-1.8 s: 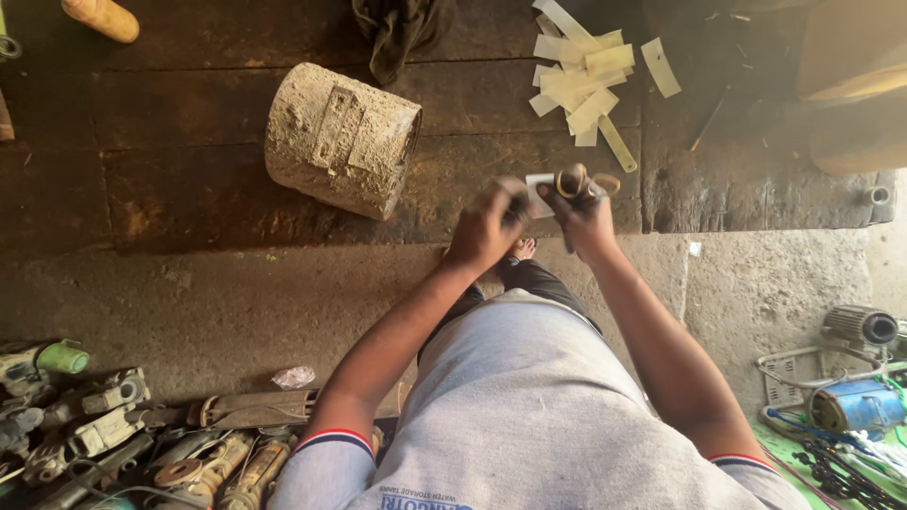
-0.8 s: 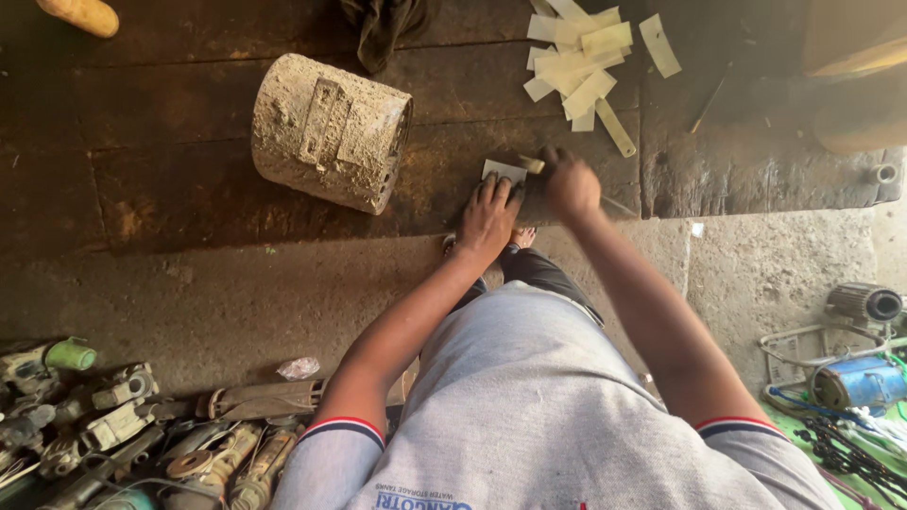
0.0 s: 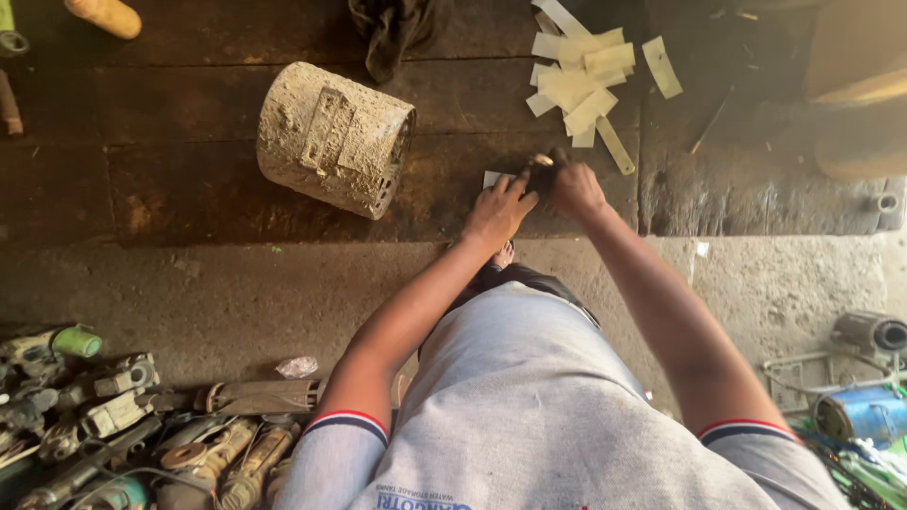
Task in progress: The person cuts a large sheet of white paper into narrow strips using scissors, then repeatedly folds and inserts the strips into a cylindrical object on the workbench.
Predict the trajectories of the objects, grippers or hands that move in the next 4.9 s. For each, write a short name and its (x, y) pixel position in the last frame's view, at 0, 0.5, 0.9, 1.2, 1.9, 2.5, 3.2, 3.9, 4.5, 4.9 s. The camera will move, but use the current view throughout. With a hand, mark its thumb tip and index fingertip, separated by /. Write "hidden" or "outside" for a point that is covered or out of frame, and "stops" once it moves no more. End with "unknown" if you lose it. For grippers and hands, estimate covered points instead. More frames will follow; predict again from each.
crusty cylindrical motor housing: (336, 139) (336, 139) (336, 139) (336, 139) (336, 139) (336, 139) (362, 122) (359, 121) stops
white paper strip: (499, 181) (499, 182) (451, 156) (407, 161) (411, 158) (415, 156) hidden hidden hidden hidden
left hand: (520, 207)/(533, 194) (482, 176)/(479, 162) (434, 181)/(425, 179) (445, 211)/(436, 203) (439, 213)/(430, 204) (370, 203)/(357, 206) (272, 105)/(277, 97) (272, 105)/(293, 104) (269, 110)/(278, 114) (267, 116)/(285, 112)
right hand: (549, 175)/(548, 153) (498, 197)/(496, 163) (451, 167)/(451, 145) (403, 160)/(402, 152) (409, 155)/(410, 147) (411, 167)/(416, 148) (408, 152)/(409, 151) (408, 153)/(409, 143) (409, 150)/(410, 140) (404, 148)/(401, 135)

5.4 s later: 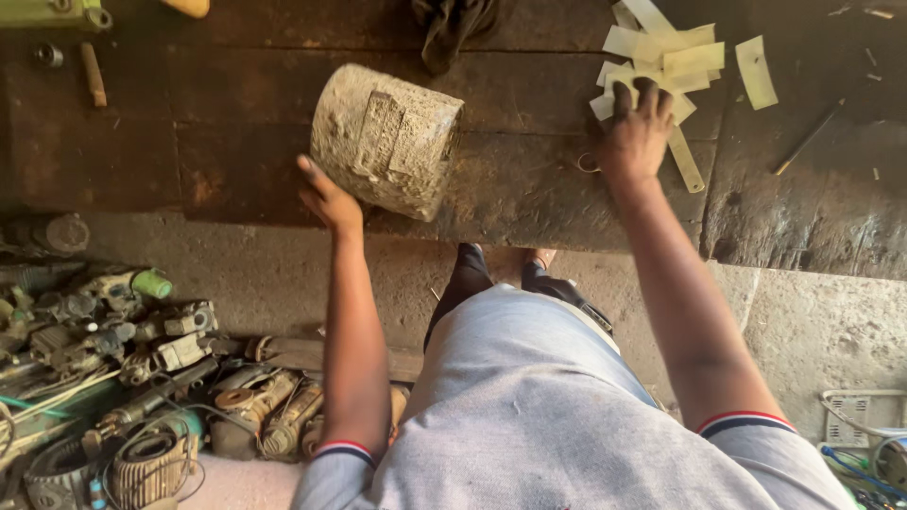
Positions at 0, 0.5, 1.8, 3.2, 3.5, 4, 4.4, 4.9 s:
crusty cylindrical motor housing: (385, 142) (411, 121) (429, 153) (392, 172) stops
white paper strip: hidden hidden (659, 121) (546, 283) (540, 277) (540, 273) (525, 279) (541, 265)
left hand: (307, 164)/(317, 156) (339, 28)/(340, 80) (425, 114)/(405, 76) (536, 271)/(536, 259) (531, 276)/(527, 264) (534, 277)/(534, 254) (529, 262)/(532, 254) (540, 253)/(541, 239)
right hand: (588, 117)/(618, 81) (615, 122)/(622, 112) (684, 124)/(685, 108) (558, 279)/(553, 270) (547, 273)/(551, 268) (555, 264)/(564, 249) (539, 278)/(542, 265) (554, 258)/(561, 250)

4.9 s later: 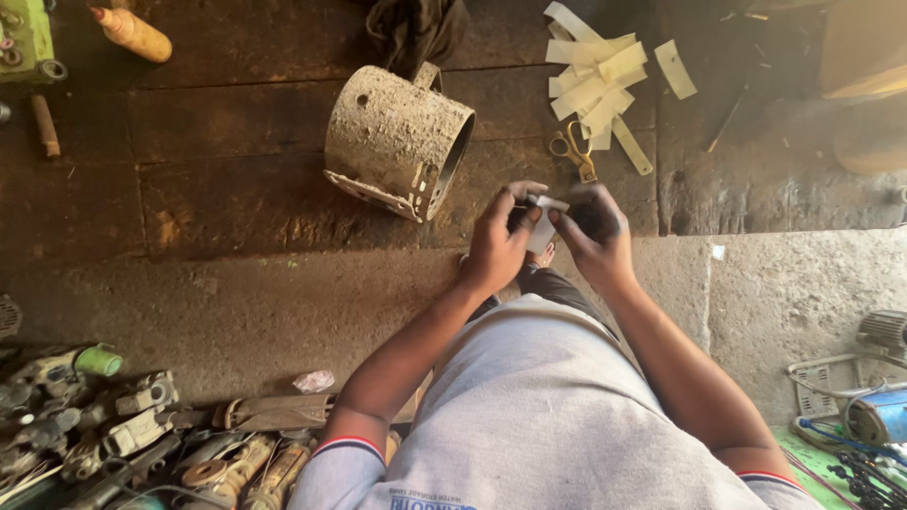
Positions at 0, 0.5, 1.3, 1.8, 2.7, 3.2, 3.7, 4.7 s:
brass-handled scissors: (585, 170) (585, 170) (579, 202) (583, 191) (576, 214) (614, 219) (584, 206) (581, 198)
white paper strip: (543, 224) (545, 226) (515, 183) (517, 176) (540, 200) (562, 209) (516, 192) (517, 186)
left hand: (540, 212)/(540, 198) (545, 214)/(544, 211) (525, 215)/(530, 194) (527, 218)/(531, 196) (546, 216)/(553, 215) (556, 202)/(556, 200) (534, 213)/(534, 208) (526, 224)/(537, 200)
right hand: (554, 217)/(559, 207) (558, 220)/(559, 209) (551, 190)/(554, 172) (557, 184)/(544, 173) (560, 189)/(553, 194) (571, 200)/(578, 195) (566, 204)/(574, 190) (548, 192)/(549, 174)

